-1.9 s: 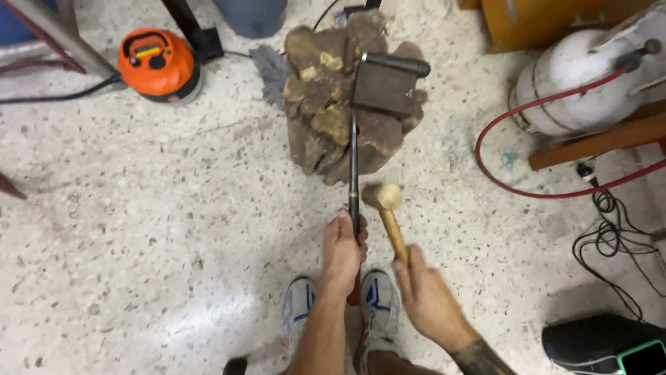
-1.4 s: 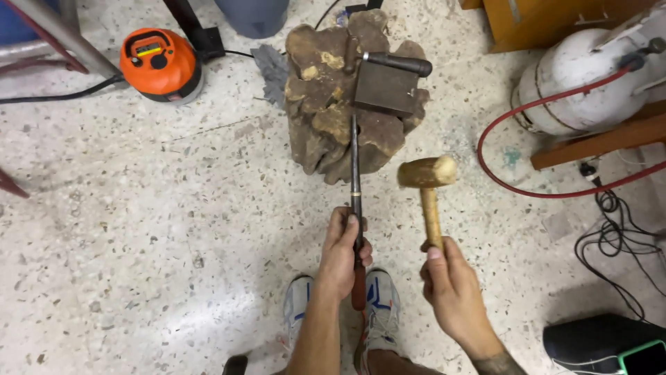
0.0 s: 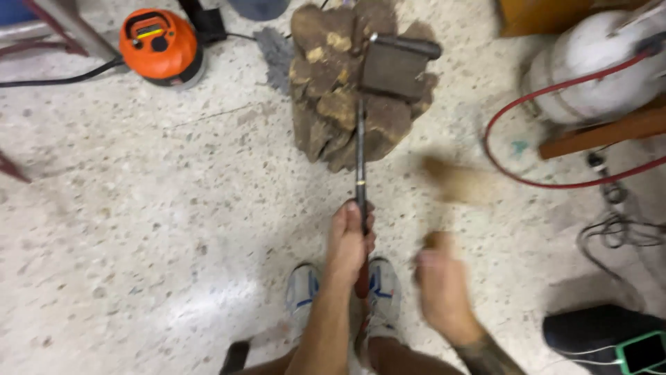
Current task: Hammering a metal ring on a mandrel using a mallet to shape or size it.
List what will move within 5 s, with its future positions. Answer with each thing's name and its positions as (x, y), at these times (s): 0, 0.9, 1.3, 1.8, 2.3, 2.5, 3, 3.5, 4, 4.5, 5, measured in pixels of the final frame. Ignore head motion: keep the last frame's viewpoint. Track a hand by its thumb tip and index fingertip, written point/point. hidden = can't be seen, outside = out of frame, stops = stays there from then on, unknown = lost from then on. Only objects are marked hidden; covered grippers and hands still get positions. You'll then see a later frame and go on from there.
wooden-handled mallet: (445, 214) (446, 217) (432, 199) (417, 209) (441, 213) (484, 200) (481, 195) (438, 196) (451, 218) (463, 197) (476, 190)
right hand: (431, 251)/(418, 258) (431, 253)/(414, 256) (430, 250)/(423, 246) (423, 255)/(421, 263) (428, 248)/(421, 242) (462, 245)/(448, 244) (460, 244)/(447, 245) (433, 241)/(425, 251) (440, 256)/(423, 252) (443, 251)/(429, 277) (455, 246)/(430, 259)

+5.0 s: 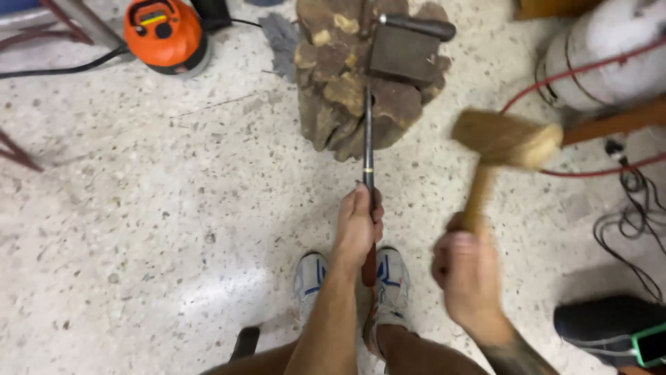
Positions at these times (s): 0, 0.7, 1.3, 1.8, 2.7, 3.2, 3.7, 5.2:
wooden-handled mallet: (486, 174) (430, 191) (410, 190) (412, 199) (416, 194) (406, 200) (443, 188) (434, 185)
right hand: (463, 232)/(437, 245) (436, 243)/(417, 238) (424, 234)/(418, 241) (423, 238)/(419, 242) (428, 236)/(414, 245) (418, 243)/(409, 253) (448, 243)/(436, 249) (441, 230)/(439, 241)

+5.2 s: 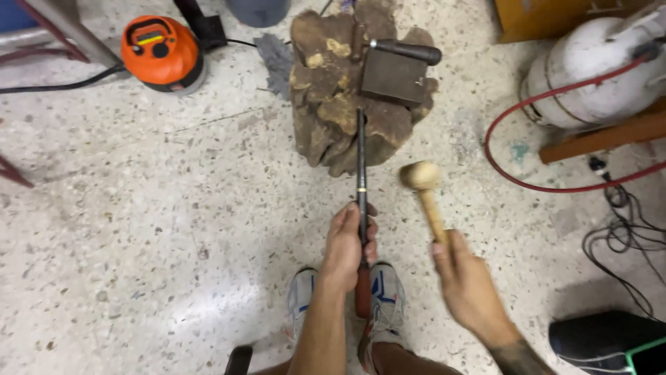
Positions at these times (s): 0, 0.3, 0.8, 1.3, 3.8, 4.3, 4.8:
wooden-handled mallet: (429, 203) (403, 240) (395, 255) (391, 262) hidden (377, 59) (376, 40)
steel ring mandrel with red handle: (362, 205) (366, 205) (368, 208) (364, 205) hidden (330, 50) (342, 51)
small gold ring: (361, 190) (366, 191) (368, 191) (364, 188) (210, 137) hidden hidden
left hand: (353, 203)/(372, 217) (368, 217)/(382, 214) (359, 226)/(366, 206) (360, 237)/(355, 218) (212, 143)/(228, 134) (329, 133)/(338, 118) (340, 130)/(351, 120)
right hand: (437, 248)/(435, 258) (432, 272)/(430, 267) (427, 260)/(443, 262) (429, 268)/(442, 267) unknown

